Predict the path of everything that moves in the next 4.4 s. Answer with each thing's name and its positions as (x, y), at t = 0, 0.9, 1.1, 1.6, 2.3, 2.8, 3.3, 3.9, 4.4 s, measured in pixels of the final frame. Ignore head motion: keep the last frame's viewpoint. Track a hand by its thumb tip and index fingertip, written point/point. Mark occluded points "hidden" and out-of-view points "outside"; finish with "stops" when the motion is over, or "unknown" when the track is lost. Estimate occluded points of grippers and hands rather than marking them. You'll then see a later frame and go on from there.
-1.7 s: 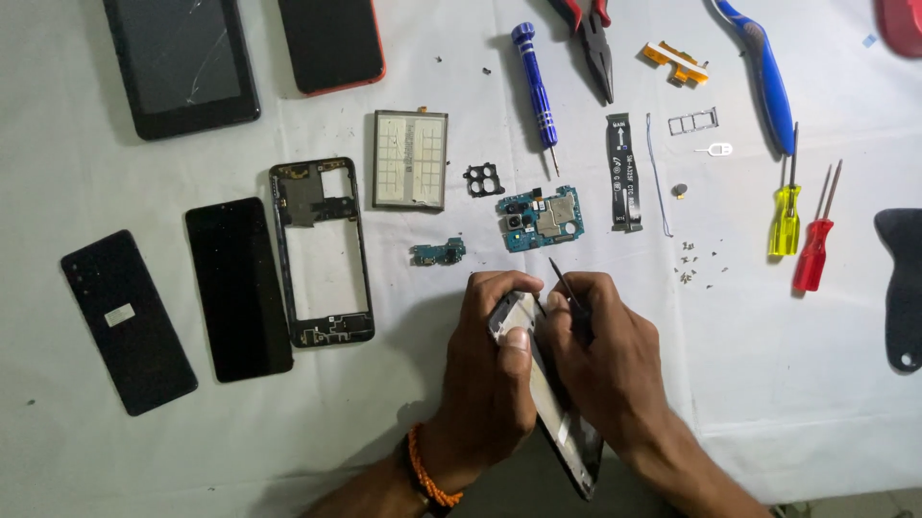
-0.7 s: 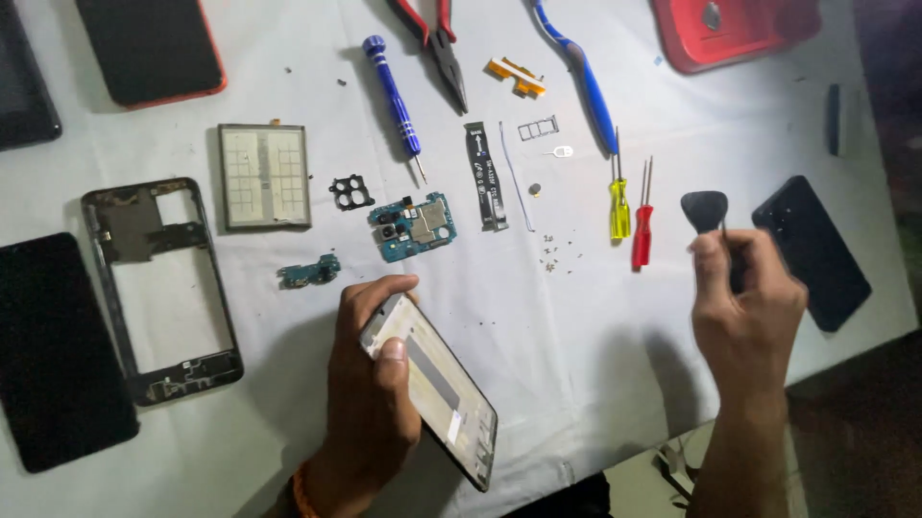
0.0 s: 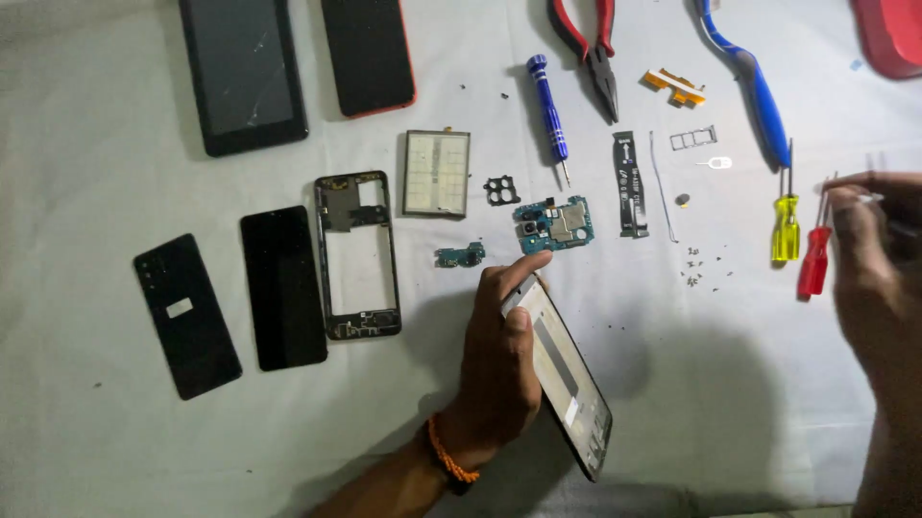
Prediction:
silver phone chassis with black stripe: (560, 371) (573, 372) (576, 373) (573, 375) (564, 368) (557, 355) (535, 342) stops
thin metal pry tool with dark blue handle: outside (579, 283) (575, 283) (656, 234) outside (637, 257) (579, 338) (573, 346) (567, 339)
left hand: (512, 308)/(544, 254) (526, 308)/(543, 256) (528, 310)/(548, 260) (528, 316)/(554, 263) (519, 306)/(548, 262) (510, 289)/(537, 238) (486, 276)/(517, 225) (486, 272)/(522, 237) (487, 273)/(523, 238)
right hand: (787, 203)/(776, 204) (557, 295)/(558, 296) (564, 299)/(569, 301) (657, 238)/(655, 268) outside (634, 247)/(607, 236) (567, 345)/(570, 340) (567, 357)/(566, 346) (561, 343)/(559, 336)

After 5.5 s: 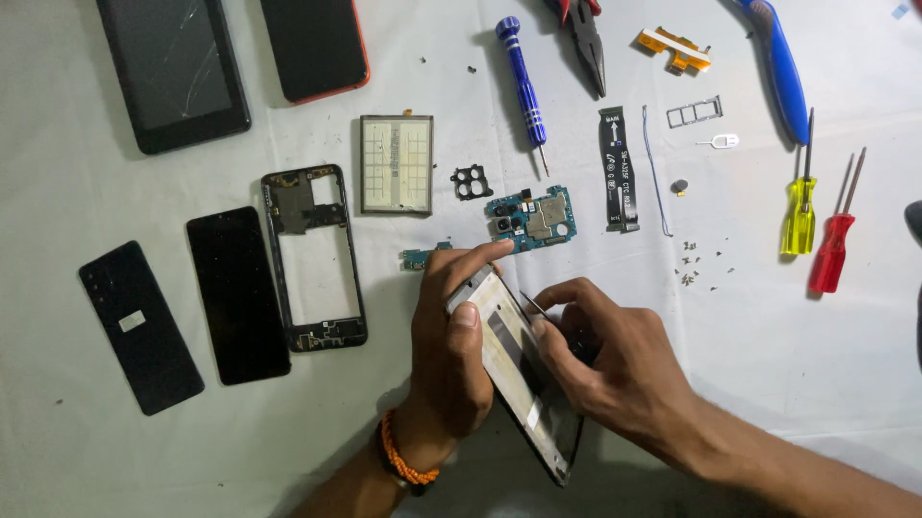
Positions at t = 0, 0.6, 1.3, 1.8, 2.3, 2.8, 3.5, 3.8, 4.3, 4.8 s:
silver phone chassis with black stripe: (519, 370) (527, 382) (527, 385) (531, 391) (531, 390) (536, 395) (480, 362) (479, 361) (485, 366) (492, 372)
thin metal pry tool with dark blue handle: (559, 325) (557, 312) (561, 313) (580, 301) (575, 303) (603, 278) (571, 332) (568, 336) (557, 325) (554, 315)
left hand: (461, 305)/(507, 250) (471, 315)/(517, 255) (479, 315)/(519, 280) (488, 315)/(526, 288) (484, 316)/(525, 280) (488, 319)/(527, 291) (401, 278)/(492, 249) (404, 278)/(481, 253) (415, 279)/(490, 260) (424, 285)/(500, 256)
right hand: (540, 327)/(542, 311) (539, 323)/(540, 319) (545, 319)/(542, 313) (559, 305)/(569, 311) (545, 320)/(550, 320) (589, 290)/(591, 289) (559, 338)/(552, 321) (555, 336)/(550, 323) (541, 323)/(535, 315) (534, 308)/(532, 304)

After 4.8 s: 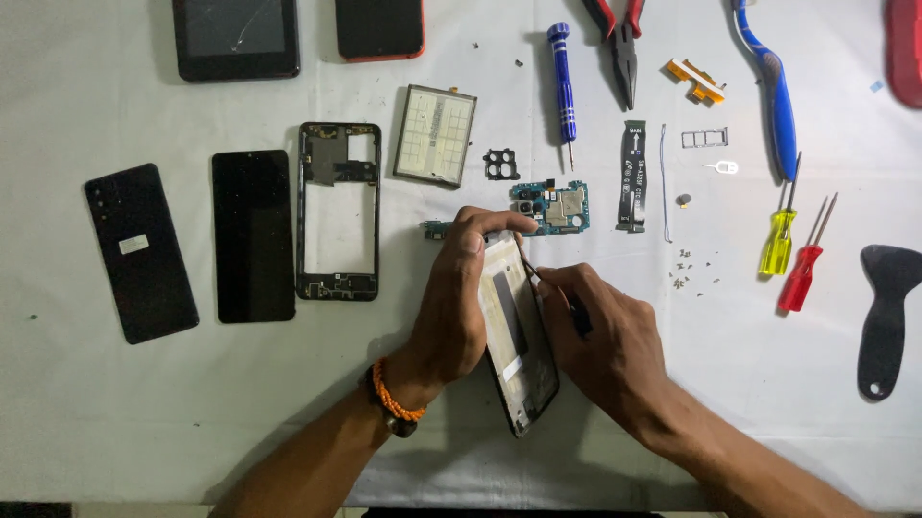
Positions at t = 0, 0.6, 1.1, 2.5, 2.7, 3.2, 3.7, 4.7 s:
thin metal pry tool with dark blue handle: (563, 296) (570, 283) (577, 277) (588, 268) stops
left hand: (466, 239)/(533, 228) (486, 248)/(556, 205) (485, 252)/(556, 206) (519, 261)/(561, 214) (521, 260)/(564, 213) (522, 255)/(562, 207) (526, 248)/(568, 211) (525, 256)/(567, 223)
right hand: (546, 288)/(544, 284) (557, 272)/(551, 268) (561, 265)/(549, 258) (571, 257)/(560, 252) stops

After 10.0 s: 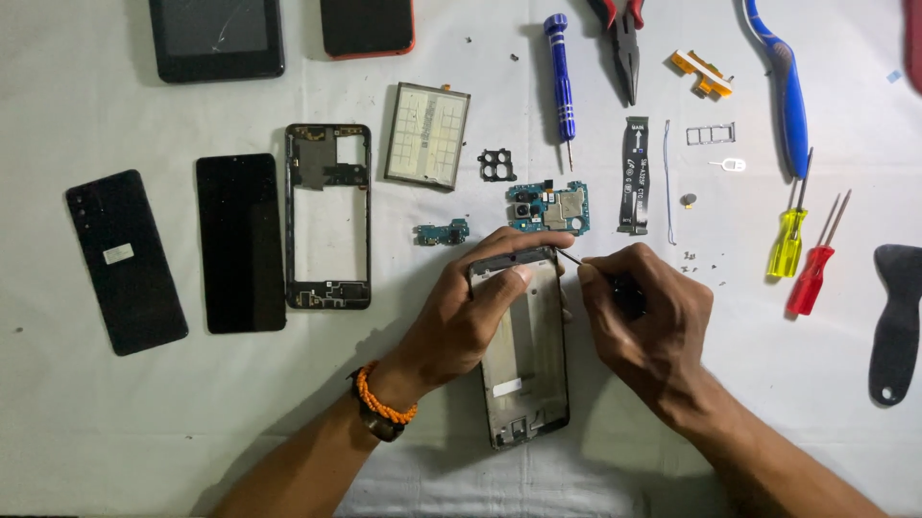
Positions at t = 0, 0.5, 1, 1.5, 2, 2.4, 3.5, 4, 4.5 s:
thin metal pry tool with dark blue handle: (604, 278) (599, 280) (591, 286) (594, 285) (595, 271) (582, 273) hidden (817, 220) (574, 320)
left hand: (526, 266)/(573, 227) (529, 262)/(577, 228) (527, 271)/(577, 235) (531, 275)/(581, 238) (529, 278)/(559, 236) (532, 286)/(554, 256) (534, 280)/(561, 263) (489, 235)/(571, 265) (491, 236)/(559, 262)
right hand: (585, 265)/(587, 275) (578, 268)/(583, 278) (569, 273)/(569, 286) (578, 275)/(574, 284) (555, 264)/(565, 252) (559, 263)/(562, 251) unknown

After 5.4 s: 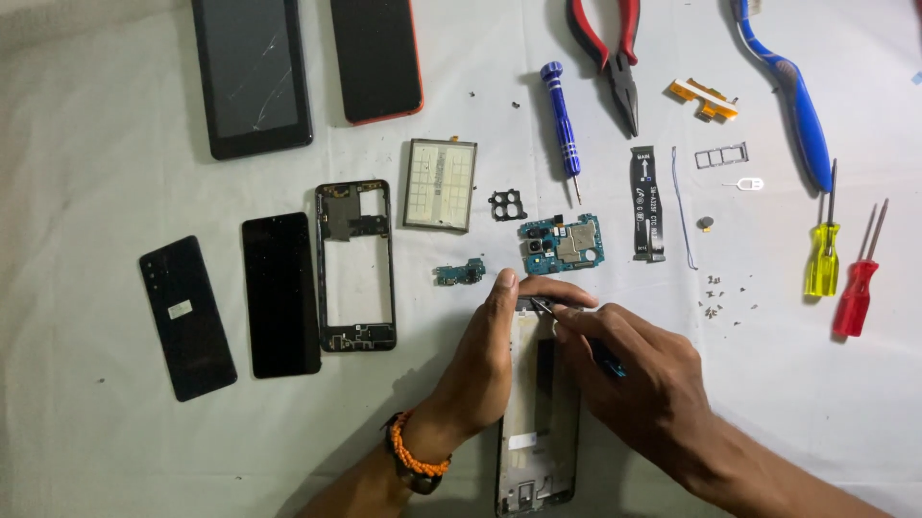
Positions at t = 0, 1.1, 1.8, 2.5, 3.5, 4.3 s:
silver phone chassis with black stripe: (540, 406) (547, 410) (547, 409) (550, 412) (554, 421) (511, 354)
thin metal pry tool with dark blue handle: (585, 338) (581, 344) (583, 343) (587, 345) (595, 353) (651, 263)
left hand: (504, 273)/(587, 305) (512, 273)/(604, 290) (514, 275)/(607, 287) (509, 276)/(609, 282) (526, 281)/(619, 286) (524, 304)/(568, 255)
right hand: (570, 326)/(565, 323) (573, 322)/(563, 331) (570, 326)/(560, 327) (574, 327)/(566, 335) (577, 336)/(563, 332) (617, 274)/(606, 298)

